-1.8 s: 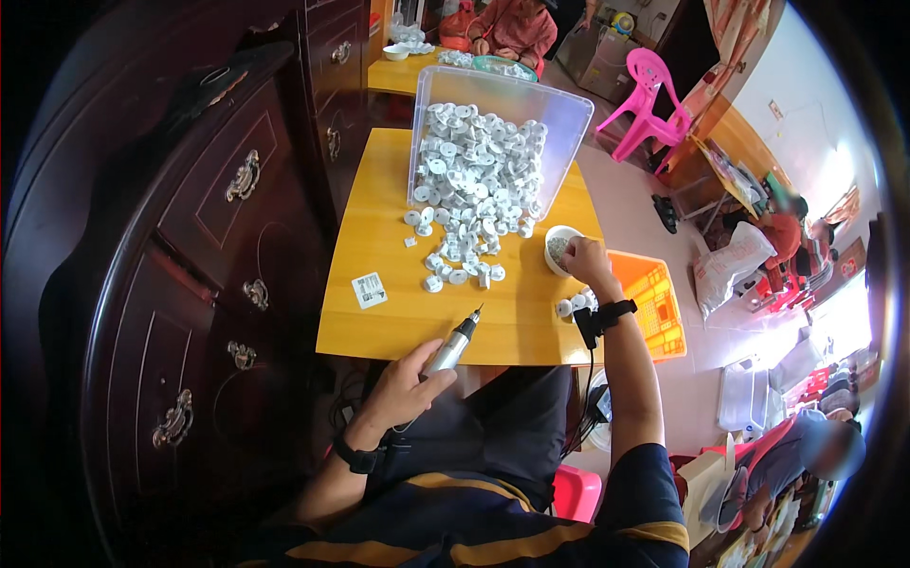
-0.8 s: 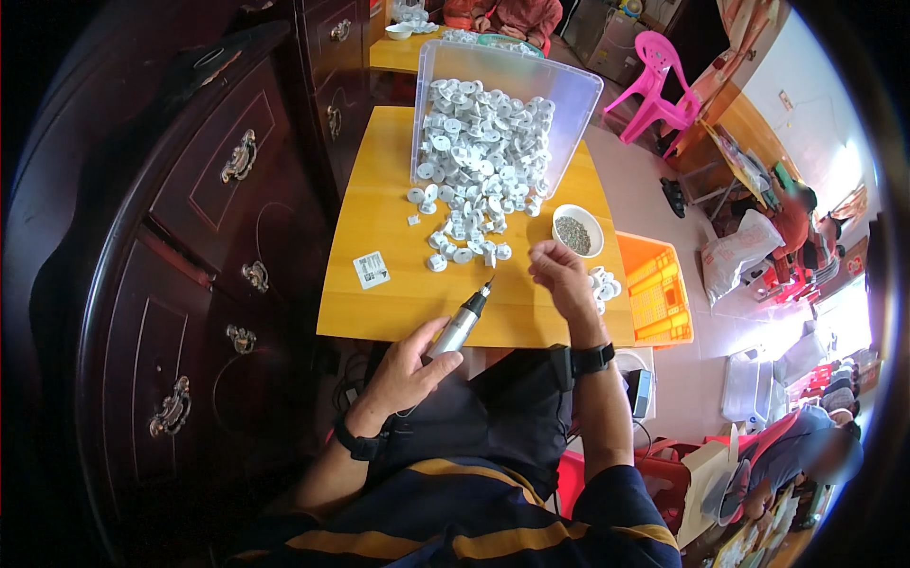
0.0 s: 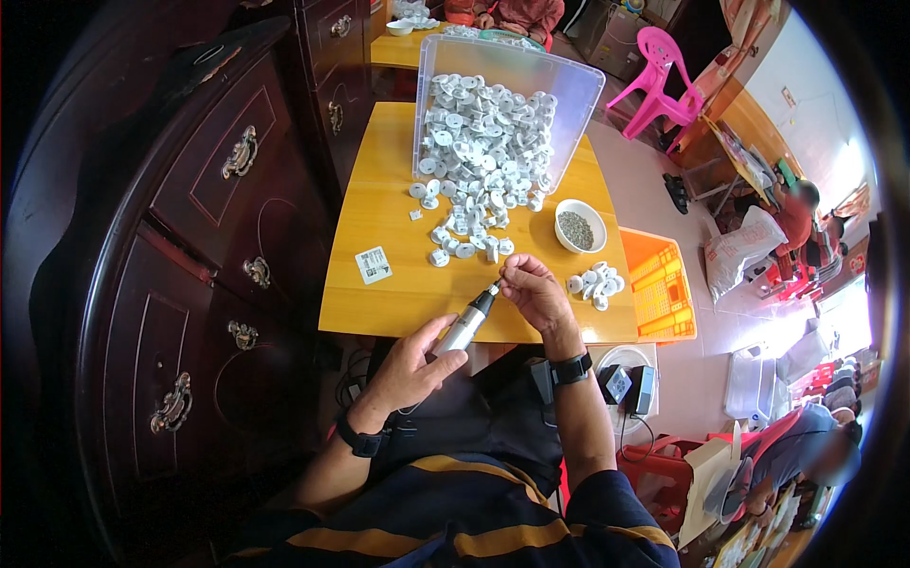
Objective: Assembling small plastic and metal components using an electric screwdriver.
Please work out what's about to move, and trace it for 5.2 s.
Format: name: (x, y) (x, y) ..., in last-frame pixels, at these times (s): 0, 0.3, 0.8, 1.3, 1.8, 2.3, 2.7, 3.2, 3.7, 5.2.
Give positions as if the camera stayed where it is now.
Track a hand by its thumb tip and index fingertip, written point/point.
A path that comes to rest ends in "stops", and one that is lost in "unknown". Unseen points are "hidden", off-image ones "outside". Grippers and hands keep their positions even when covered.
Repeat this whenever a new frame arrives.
round white plastic part: (492, 253) (492, 253) (493, 258) (498, 261) (497, 270) (494, 271) (493, 271) (492, 273) (493, 272) (492, 280)
right hand: (510, 268)/(510, 264) (510, 266)/(504, 258) (496, 260)/(495, 244) (496, 261)/(496, 252) (493, 268)/(497, 259) (489, 270)/(487, 255) (487, 271)/(484, 257) (487, 275)/(484, 259) (486, 272)/(484, 258) (486, 282)/(482, 264)

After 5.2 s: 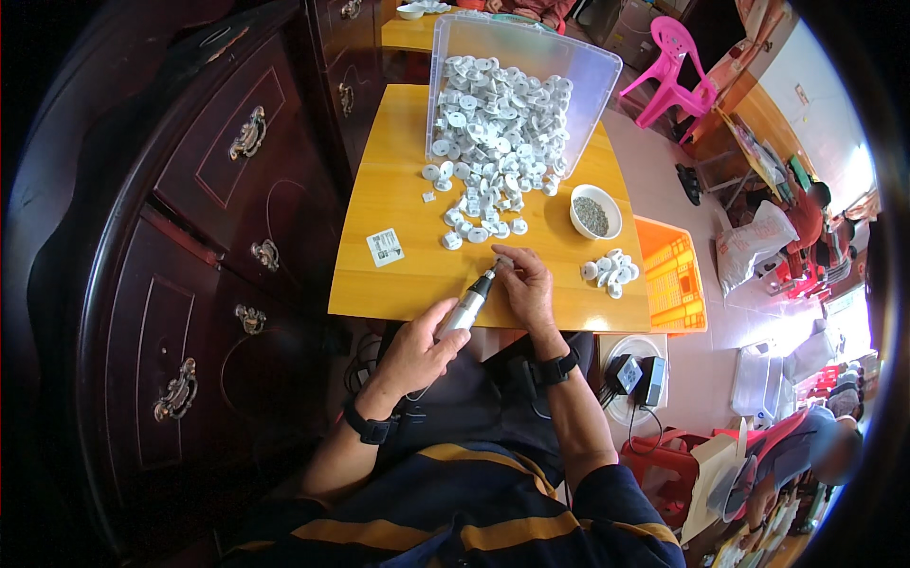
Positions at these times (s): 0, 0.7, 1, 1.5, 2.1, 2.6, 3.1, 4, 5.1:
round white plastic part: (505, 264) (512, 258) (573, 263) (580, 259) stops
right hand: (498, 266)/(494, 248) (506, 258)/(506, 248) (566, 263)/(565, 257) (594, 214)/(593, 213) (590, 219)/(594, 215) (591, 212)/(595, 207) (557, 221)/(553, 215) (523, 251)/(519, 244) (523, 252)/(519, 246)

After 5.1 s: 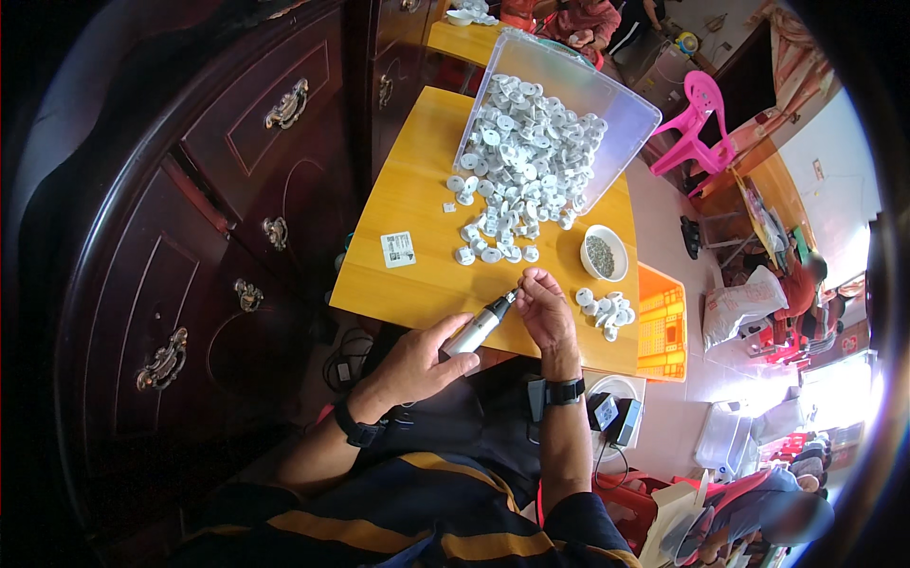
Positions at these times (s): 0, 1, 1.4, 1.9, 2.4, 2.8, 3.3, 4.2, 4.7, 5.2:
round white plastic part: (530, 253) (530, 253) (528, 253) (534, 276) (518, 281) (512, 283) (511, 283) (511, 289) (512, 291) (574, 308)
left hand: (477, 359)/(467, 317) (479, 351)/(475, 322) (470, 340)/(465, 310) (474, 349)/(467, 316) stops
right hand: (531, 278)/(529, 272) (538, 262)/(532, 254) (521, 257)/(529, 244) (529, 275)/(528, 263) (514, 283)/(514, 268) (508, 282)/(508, 268) (506, 284)/(506, 271) (504, 293)/(508, 274) (506, 293)/(508, 280) (565, 303)/(567, 296)

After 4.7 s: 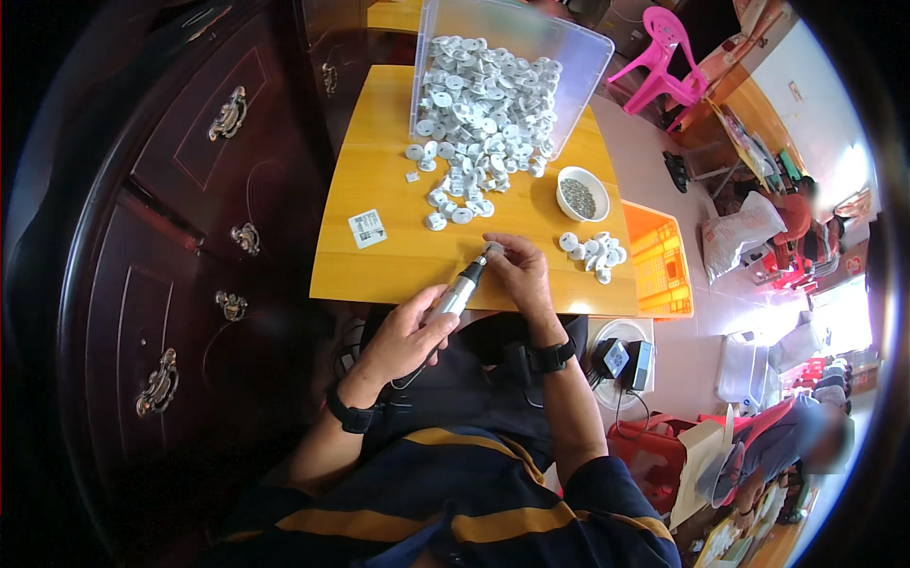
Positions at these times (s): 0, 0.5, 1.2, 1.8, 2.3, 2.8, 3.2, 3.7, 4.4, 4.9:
silver electric screwdriver: (456, 294) (457, 297) (453, 295) (455, 295) (455, 290) (454, 294) (459, 293) (460, 289) (439, 275) (433, 272)
round white plastic part: (493, 250) (561, 257) hidden hidden hidden hidden hidden hidden hidden hidden
left hand: (457, 321)/(455, 295) (459, 321)/(451, 293) (455, 323)/(447, 293) (456, 322)/(448, 292) (456, 319)/(446, 286) (455, 324)/(450, 289) (460, 323)/(452, 288) (457, 319)/(456, 286) (444, 303)/(436, 271) (439, 298)/(429, 268)
right hand: (487, 253)/(487, 239) (551, 253)/(552, 246) (579, 202)/(581, 199) (582, 191)/(584, 191) (519, 227)/(517, 225) (499, 234)/(500, 230) (502, 236)/(502, 233) (504, 233)/(500, 224) (484, 218)/(479, 209) (470, 228)/(474, 218)

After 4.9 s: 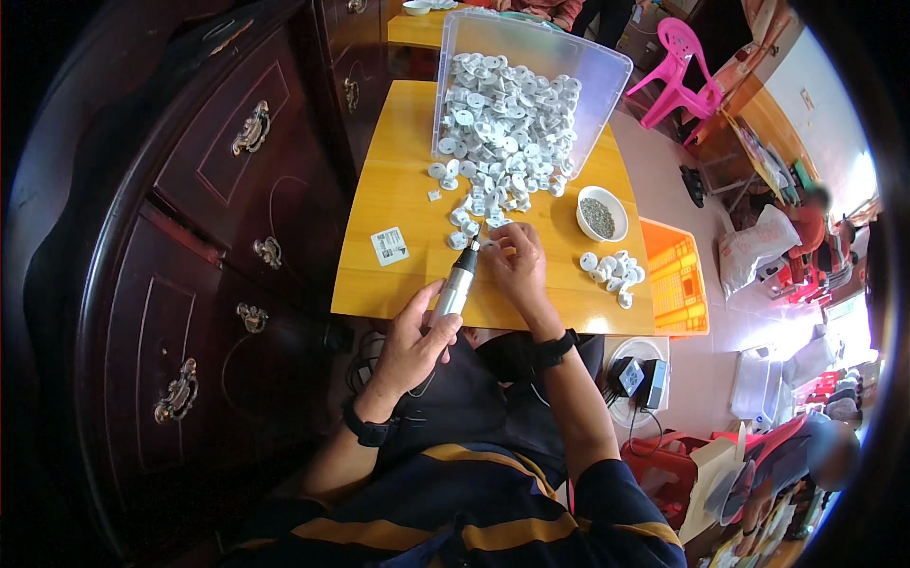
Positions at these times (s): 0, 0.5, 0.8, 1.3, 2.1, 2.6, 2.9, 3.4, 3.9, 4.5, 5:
silver electric screwdriver: (455, 291) (469, 299) (473, 306) stops
round white plastic part: (493, 237) (527, 250) (513, 256) (512, 259) (513, 260) (510, 263) (511, 264) (584, 263) stops
left hand: (460, 317)/(451, 287) (472, 328)/(463, 297) (475, 335)/(468, 303) (474, 336)/(466, 304) (473, 337)/(468, 306) (470, 337)/(468, 307) (473, 335)/(474, 311) stops
right hand: (491, 246)/(496, 237) (516, 251)/(520, 236) (508, 258)/(511, 242) (506, 260)/(507, 245) (504, 265)/(506, 249) (502, 268)/(504, 253) (503, 267)/(505, 252) (578, 266)/(578, 256) (592, 218)/(592, 215) (602, 210)/(604, 206) (600, 213)/(601, 210)

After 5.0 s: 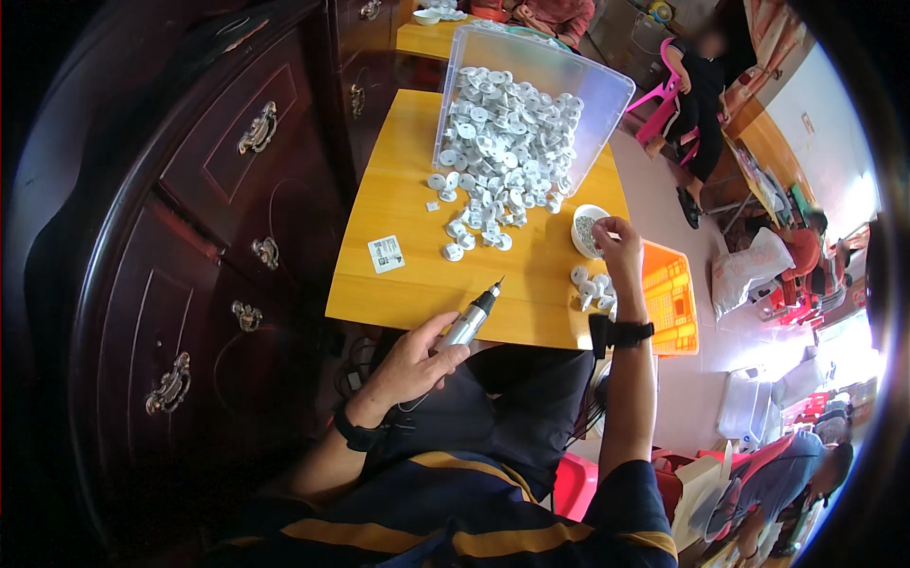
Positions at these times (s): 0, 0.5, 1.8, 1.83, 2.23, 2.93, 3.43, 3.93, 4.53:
round white plastic part: (503, 241) (503, 241) (508, 249) (509, 249) (508, 262) (502, 267) stops
right hand: (594, 230)/(595, 228) (523, 263)/(521, 255) (505, 250)/(509, 235) (507, 250)/(511, 234) (508, 266)/(507, 251) (499, 266)/(498, 252) (496, 268)/(496, 255) (496, 271)/(496, 258) (499, 276)/(499, 260)

